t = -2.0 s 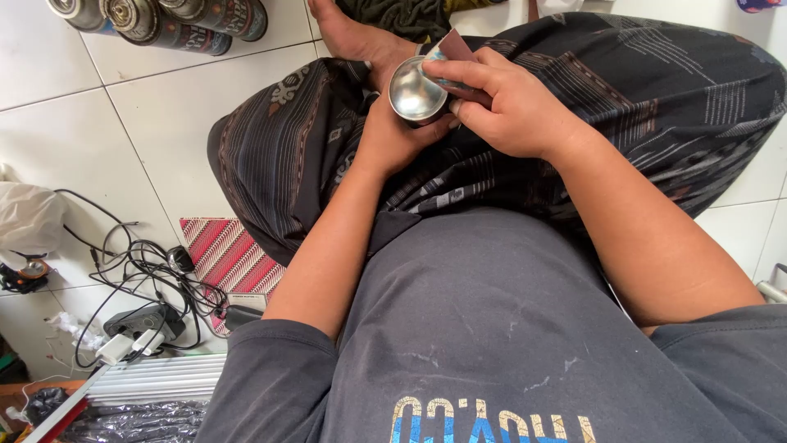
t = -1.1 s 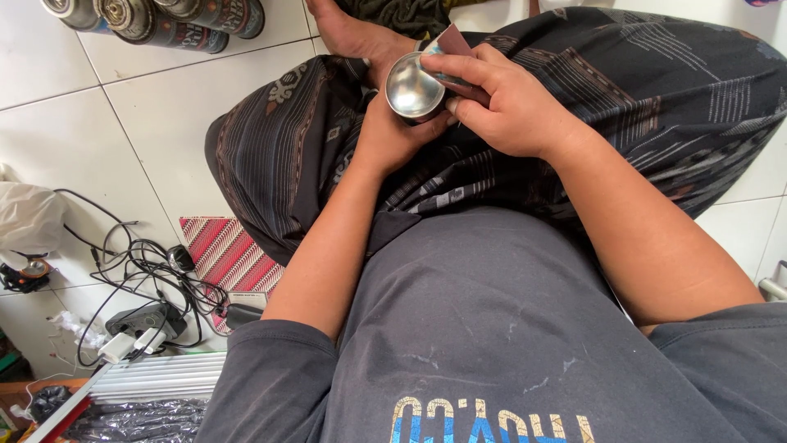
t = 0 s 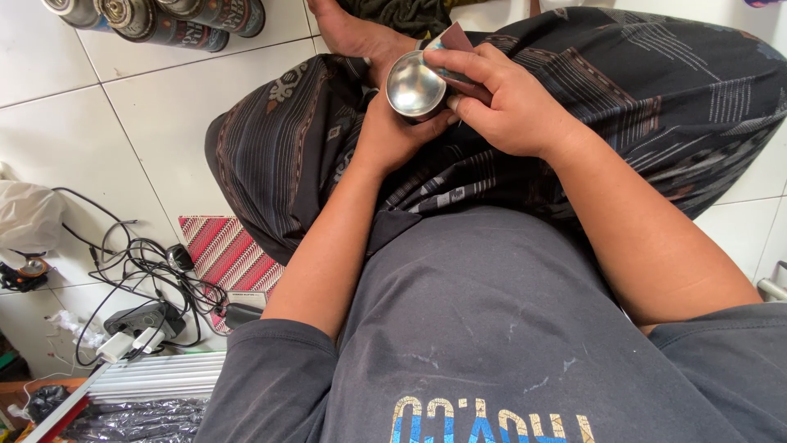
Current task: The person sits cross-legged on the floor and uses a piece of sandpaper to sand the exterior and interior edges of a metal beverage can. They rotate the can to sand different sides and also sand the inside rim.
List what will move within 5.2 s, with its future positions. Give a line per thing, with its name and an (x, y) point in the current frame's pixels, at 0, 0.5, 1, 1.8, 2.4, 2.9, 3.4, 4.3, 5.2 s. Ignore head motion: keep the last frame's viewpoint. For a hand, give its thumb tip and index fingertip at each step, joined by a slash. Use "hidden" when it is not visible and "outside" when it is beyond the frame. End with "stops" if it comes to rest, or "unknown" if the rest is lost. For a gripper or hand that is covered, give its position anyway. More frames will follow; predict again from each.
dark blue metal can: (416, 89) (412, 84) (408, 88) (411, 89) (398, 100) (398, 104) (411, 101) (439, 81) (442, 61)
folded reddish-brown sandpaper: (451, 43) (461, 63) (458, 60) (500, 54) (479, 59) (471, 59) (470, 54) (465, 39) (446, 85)
left hand: (459, 112)/(432, 59) (457, 108)/(427, 74) (450, 109)/(426, 74) (419, 80)/(394, 49) (362, 57)/(412, 65) (359, 48)/(419, 65) (381, 48)/(435, 83) (424, 74)/(443, 91) (446, 52)/(433, 45)
right hand: (453, 101)/(428, 55) (467, 105)/(441, 71) (462, 114)/(435, 63) (493, 90)/(482, 42) (478, 101)/(457, 62) (473, 102)/(450, 65) (467, 95)/(448, 59) (461, 79)/(446, 51) (449, 116)/(436, 101)

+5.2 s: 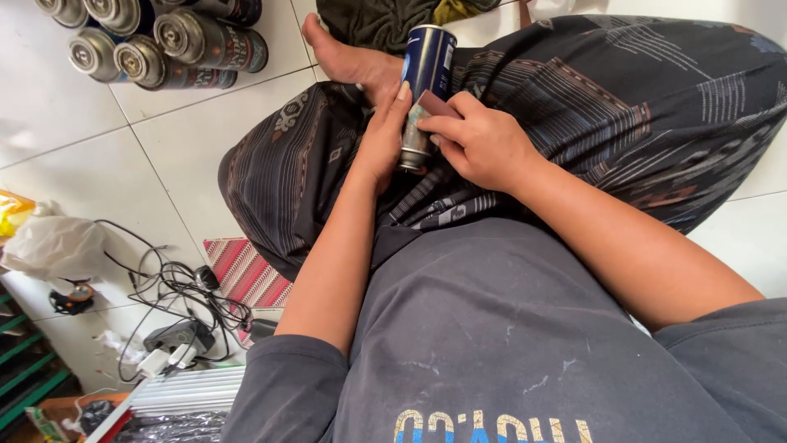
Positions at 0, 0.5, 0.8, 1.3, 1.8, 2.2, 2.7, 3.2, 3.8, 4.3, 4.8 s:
dark blue metal can: (423, 89) (418, 100) (420, 100) (421, 102) stops
folded reddish-brown sandpaper: (432, 108) (438, 110) (438, 107) (442, 96) (434, 118) (433, 123) (429, 133) (522, 14) (467, 60) stops
left hand: (422, 82)/(415, 73) (402, 91)/(411, 83) (401, 90)/(410, 82) (404, 91)/(412, 82) (404, 93)/(409, 83) (405, 91)/(413, 83) (403, 91)/(410, 84) (406, 95)/(413, 83) stops
right hand: (438, 138)/(424, 124) (450, 137)/(426, 125) (450, 135)/(426, 123) (454, 122)/(429, 112) (445, 145)/(422, 136) (447, 147)/(422, 140) (443, 155)/(419, 149) (509, 48)/(502, 25) (473, 89)/(455, 76) stops

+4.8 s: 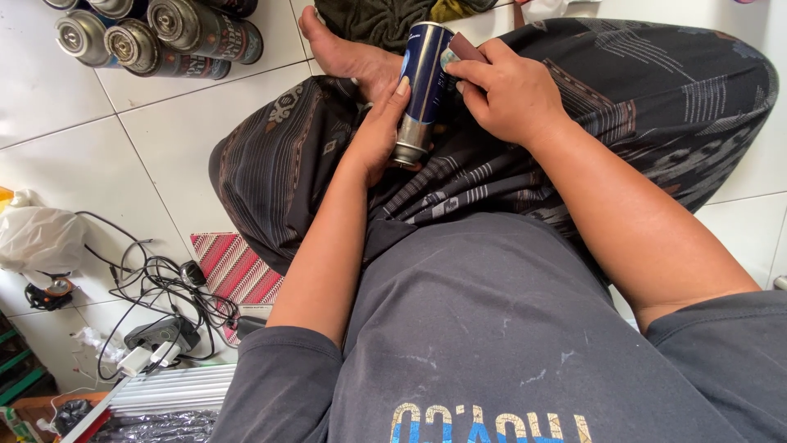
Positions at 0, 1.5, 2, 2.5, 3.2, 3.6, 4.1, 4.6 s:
dark blue metal can: (421, 92) (421, 95) (426, 96) (437, 103) stops
folded reddish-brown sandpaper: (462, 50) (464, 51) (469, 42) (481, 21) (482, 26) stops
left hand: (407, 80)/(415, 74) (405, 82)/(412, 72) (413, 88)/(416, 71) (429, 102)/(421, 79) (427, 101)/(420, 79) stops
right hand: (465, 84)/(450, 68) (465, 85)/(450, 68) (466, 77)/(454, 53) (474, 59)/(464, 31) (481, 70)/(465, 33) (480, 68)/(466, 32) (482, 72)/(467, 32) (483, 76)/(467, 36)

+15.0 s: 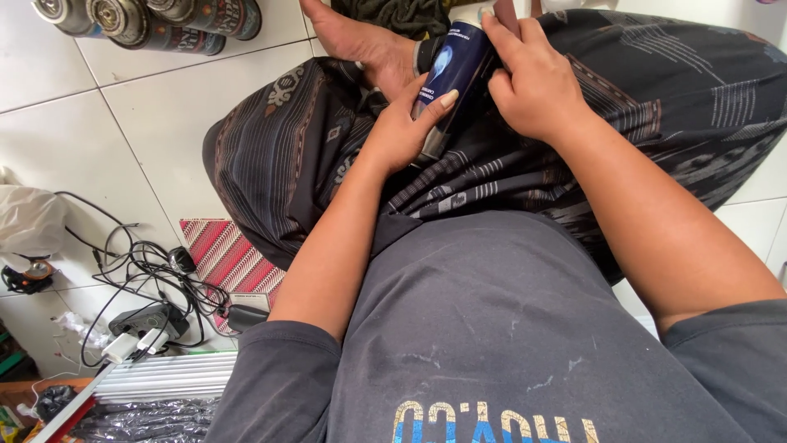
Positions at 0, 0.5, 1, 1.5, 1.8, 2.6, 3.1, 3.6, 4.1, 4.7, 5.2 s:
dark blue metal can: (450, 89) (464, 64) (429, 98) (421, 94) (431, 96) (441, 95) (440, 87) (427, 80) (429, 78) (437, 80) (439, 80)
folded reddish-brown sandpaper: (504, 15) outside (470, 62) (470, 71) (470, 67) (475, 53) (481, 49) (466, 81) (448, 86) (489, 47) (471, 29)
left hand: (452, 93)/(440, 71) (464, 121)/(430, 45) (459, 127)/(413, 55) (458, 117)/(414, 63) (454, 124)/(425, 64) (461, 126)/(431, 63) (466, 118)/(435, 54) (453, 110)/(417, 50) (449, 108)/(417, 53) (464, 111)/(426, 47) (465, 112)/(431, 49)
right hand: (503, 72)/(487, 14) (525, 58)/outside (467, 116)/(451, 68) (471, 126)/(452, 82) (484, 129)/(449, 76) (491, 107)/(451, 64) (492, 109)/(456, 61) (477, 139)/(441, 94) (460, 144)/(426, 95) (503, 100)/(465, 59) (486, 88)/(449, 41)

